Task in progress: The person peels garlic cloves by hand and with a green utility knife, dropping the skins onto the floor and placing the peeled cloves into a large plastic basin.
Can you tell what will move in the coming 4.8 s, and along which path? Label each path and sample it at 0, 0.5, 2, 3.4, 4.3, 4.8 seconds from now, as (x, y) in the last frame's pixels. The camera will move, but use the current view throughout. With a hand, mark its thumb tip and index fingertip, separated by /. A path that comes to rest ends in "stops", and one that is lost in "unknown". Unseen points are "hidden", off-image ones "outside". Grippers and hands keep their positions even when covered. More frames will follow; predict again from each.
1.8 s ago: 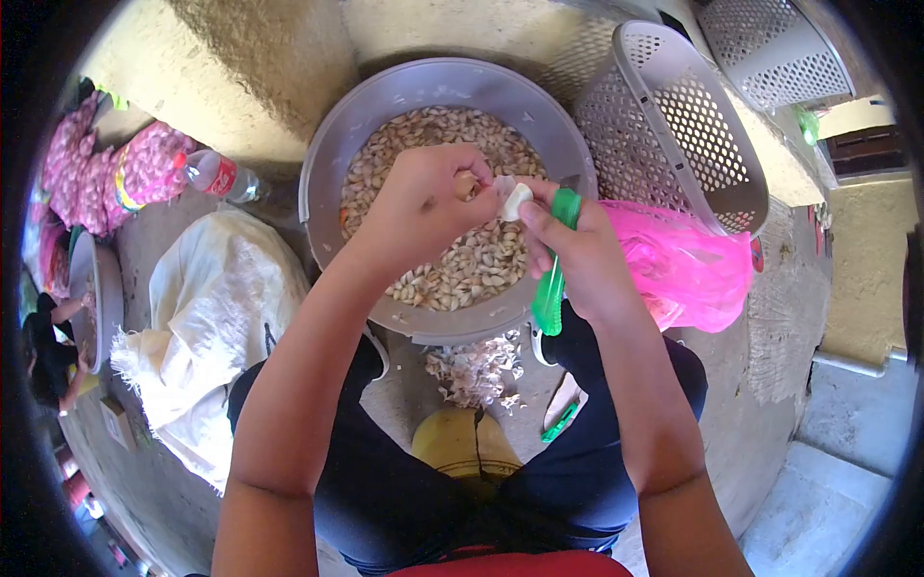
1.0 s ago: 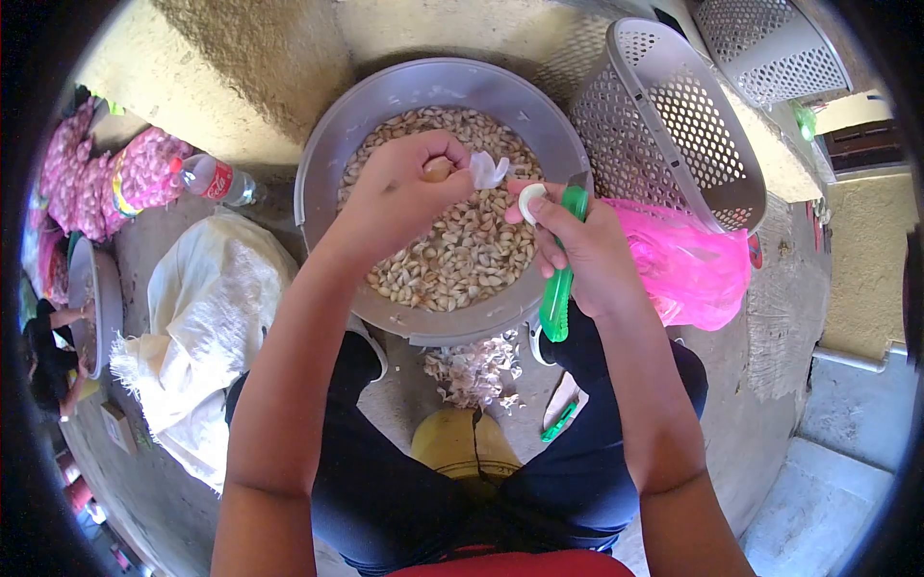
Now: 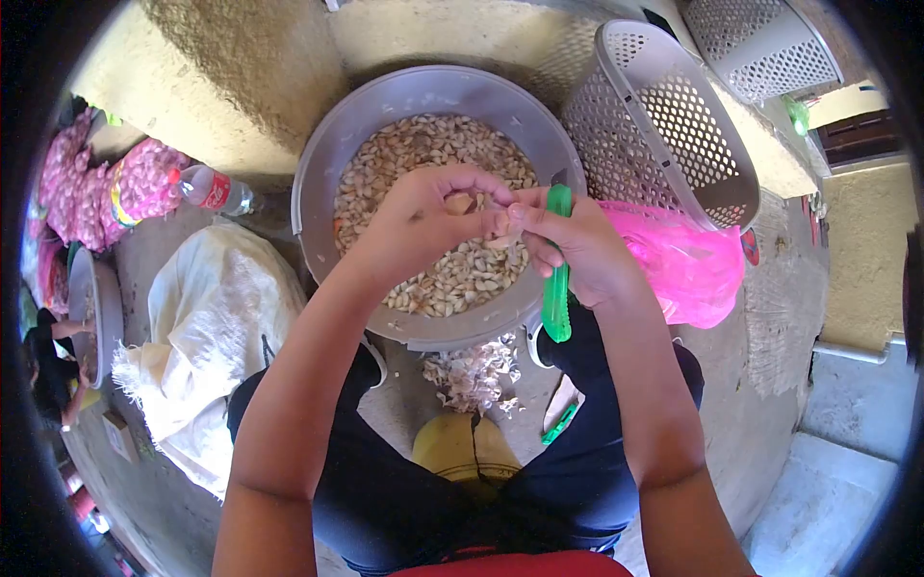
green utility knife: (557, 263) (472, 363) (551, 251) (557, 253) (543, 261) (551, 260)
garlic clove: (459, 202) (443, 189) (498, 200) (499, 199) (520, 172) (504, 198)
left hand: (508, 222)/(504, 203) (446, 173)/(479, 180) (481, 202)/(482, 186) (466, 198)/(471, 187) (498, 224)/(492, 214) (478, 197)/(485, 181)
right hand: (516, 209)/(507, 211) (476, 378)/(484, 361) (509, 200)/(508, 202) (510, 199)/(506, 196) (537, 179)/(521, 173) (514, 196)/(507, 197)

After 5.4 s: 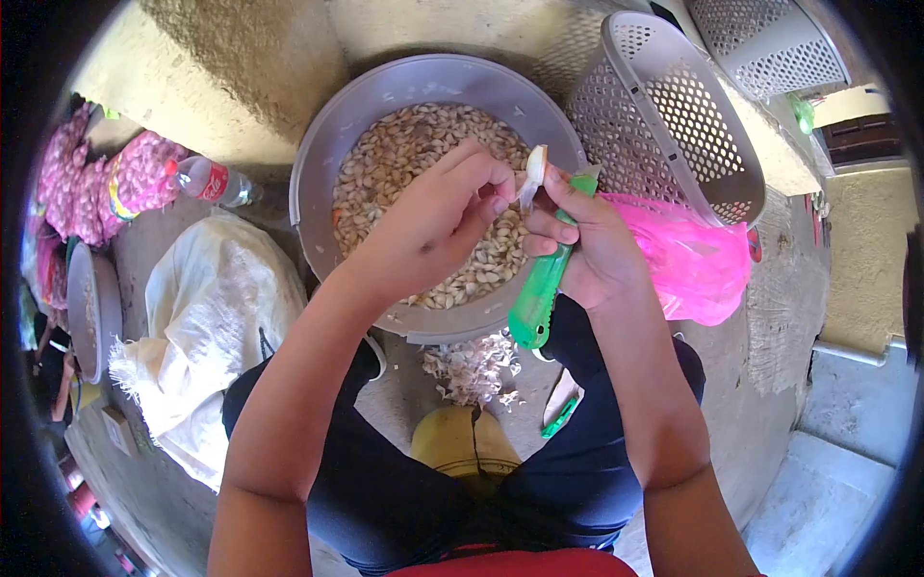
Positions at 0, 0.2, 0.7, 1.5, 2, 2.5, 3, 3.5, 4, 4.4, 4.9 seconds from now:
garlic clove: (537, 164) (520, 178) (506, 198) (507, 193) (515, 210) (503, 223) (510, 207) (498, 217) (498, 225) (500, 214) (507, 202)
left hand: (496, 203)/(502, 196) (493, 183)/(497, 172) (486, 198)/(485, 192) (485, 196)/(488, 181) (491, 227)/(494, 211) (482, 233)/(480, 219) (482, 221)/(484, 206) (477, 229)/(472, 212) (481, 220)/(478, 214) (489, 212)/(482, 211) (493, 200)/(485, 205)
right hand: (559, 169)/(539, 164) (537, 180)/(517, 175) (515, 194)/(506, 188) (525, 183)/(510, 186) (528, 192)/(514, 193) (509, 194)/(503, 205) (522, 184)/(515, 199) (510, 189)/(501, 199) (501, 201)/(493, 214) (513, 188)/(503, 198) (488, 215)/(499, 197)

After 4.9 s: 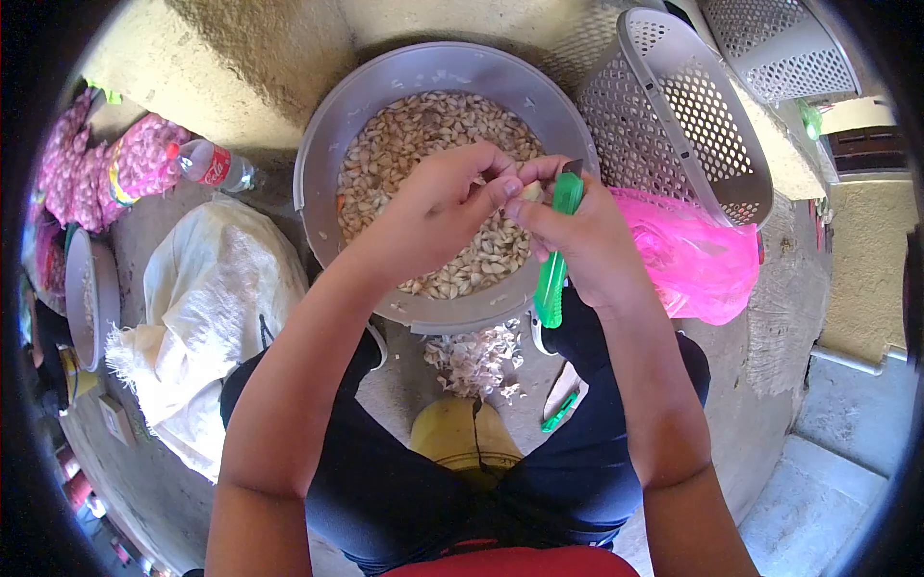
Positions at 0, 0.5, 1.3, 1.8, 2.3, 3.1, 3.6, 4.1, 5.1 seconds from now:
garlic clove: (528, 190) (526, 185) (522, 176) (526, 184) (520, 191) (520, 185) (514, 180) (513, 178) (525, 174)
left hand: (514, 188)/(505, 192) (507, 177)/(503, 172) (506, 170)/(509, 157) (498, 196)/(499, 184) (496, 195)/(492, 186) (496, 184)/(496, 177) (495, 172)/(487, 166) (498, 178)/(491, 184) (509, 174)/(510, 164)
right hand: (509, 203)/(519, 186) (510, 190)/(515, 181) (522, 189)/(528, 162) (526, 192)/(522, 167) (518, 197)/(515, 176) (513, 197)/(514, 174) (513, 193)/(517, 161) (519, 182)/(512, 178) (528, 187)/(513, 181)

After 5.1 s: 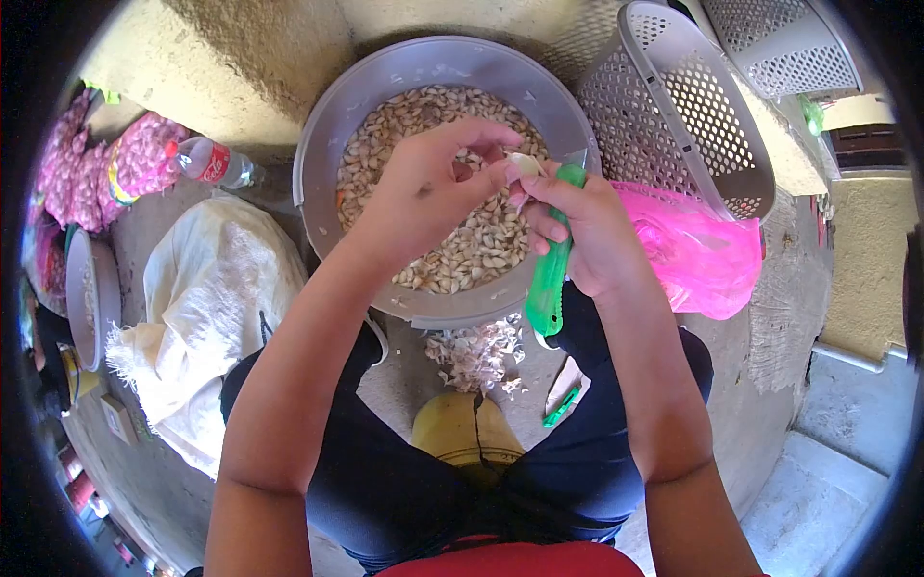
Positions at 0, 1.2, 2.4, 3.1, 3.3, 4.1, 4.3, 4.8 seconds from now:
green utility knife: (554, 248) (564, 241) (574, 249) (578, 247) (619, 227) (557, 288) (546, 416) (527, 371)
garlic clove: (525, 166) (522, 174) (520, 193) hidden hidden hidden hidden hidden
garlic clove: hidden hidden hidden hidden hidden hidden (421, 178) (462, 140)
piece of garlic skin: hidden hidden (481, 158) (473, 163) (489, 165) (502, 278) hidden hidden
left hand: (509, 167)/(510, 156) (509, 169)/(511, 180) (465, 132)/(467, 144) (464, 147)/(463, 151) (473, 151)/(471, 148) (489, 191)/(486, 201) (435, 167)/(447, 142) (449, 138)/(456, 122)
right hand: (528, 180)/(514, 174) (515, 189)/(518, 183) (525, 202)/(521, 210) (548, 192)/(533, 182) (608, 161)/(593, 149) (504, 271)/(507, 264) (475, 374)/(477, 372) (466, 371)/(463, 365)

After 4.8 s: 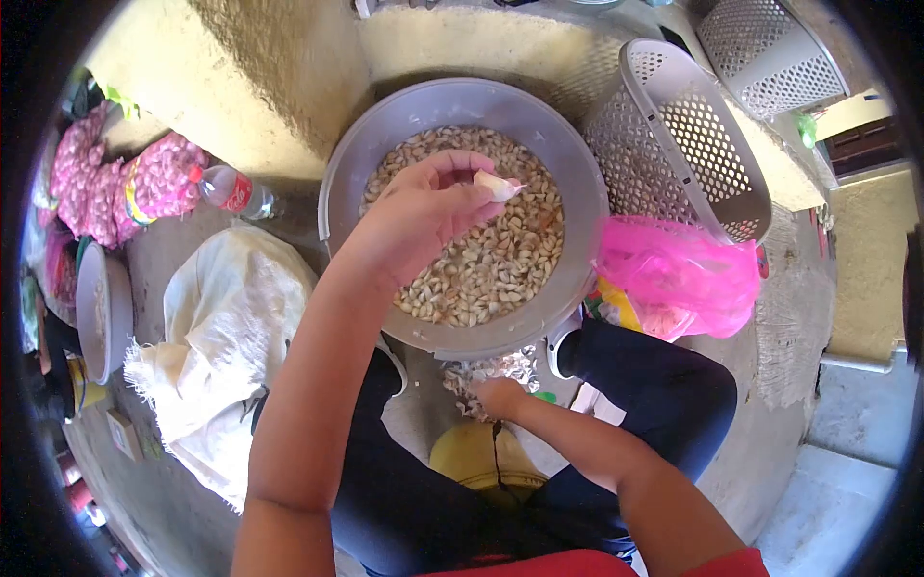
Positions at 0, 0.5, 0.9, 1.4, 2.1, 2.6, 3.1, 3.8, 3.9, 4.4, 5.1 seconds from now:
green utility knife: (544, 398) hidden hidden hidden (563, 501) (597, 514) (557, 444) (575, 402) (579, 400) (589, 398) (592, 395)
garlic clove: (497, 186) (506, 201) (522, 242) (544, 372) (555, 461) (586, 487) (557, 384) (560, 322) (561, 322) (559, 333) (552, 329)
left hand: (486, 184)/(490, 169) (503, 207)/(495, 182) (509, 258)/(506, 232) (537, 383)/(521, 368) (545, 475)/(539, 457) (562, 517)/(566, 500) (551, 418)/(539, 411) (551, 358)/(548, 330) (550, 356)/(545, 326) (532, 320)/(524, 309) (538, 328)/(535, 314)
right hand: (486, 400)/(482, 395) (485, 383)/(486, 378) (486, 387)/(486, 383) (503, 401)/(501, 392) (568, 466)/(545, 445) (588, 493)/(569, 449) (554, 381)/(525, 354) (563, 343)/(535, 290) (566, 342)/(536, 292) (564, 340)/(548, 316) (560, 345)/(553, 313)

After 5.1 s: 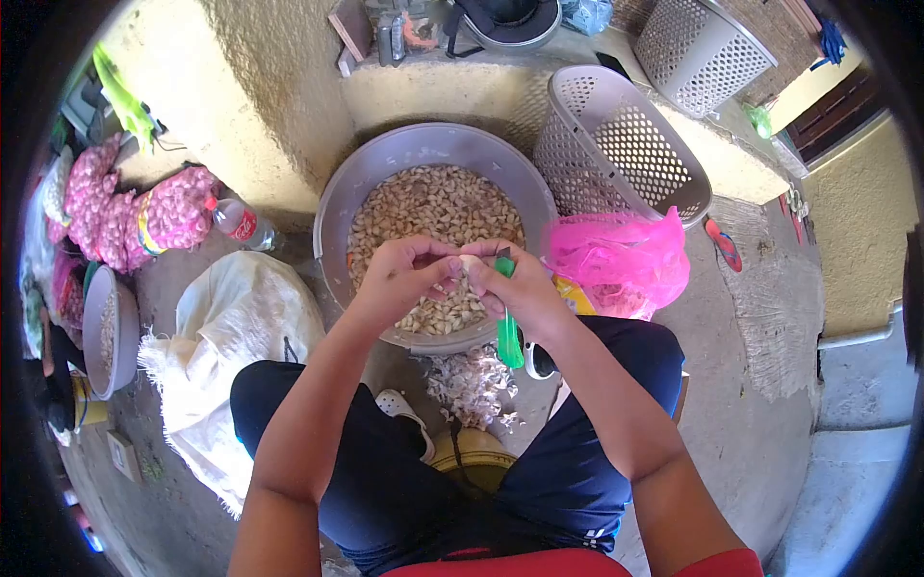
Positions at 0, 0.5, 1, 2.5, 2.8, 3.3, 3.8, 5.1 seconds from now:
left hand: (456, 264)/(458, 260) (452, 264)/(449, 264) (456, 272)/(454, 274) (460, 249)/(462, 241) (461, 257)/(460, 254) (470, 266)/(469, 264) (465, 264)/(463, 263) (451, 282)/(458, 262)
right hand: (467, 265)/(468, 255) (468, 270)/(467, 257) (476, 282)/(462, 277) (486, 248)/(482, 250) (479, 253)/(474, 251) (483, 252)/(468, 243) (472, 260)/(469, 256) (473, 263)/(467, 261)

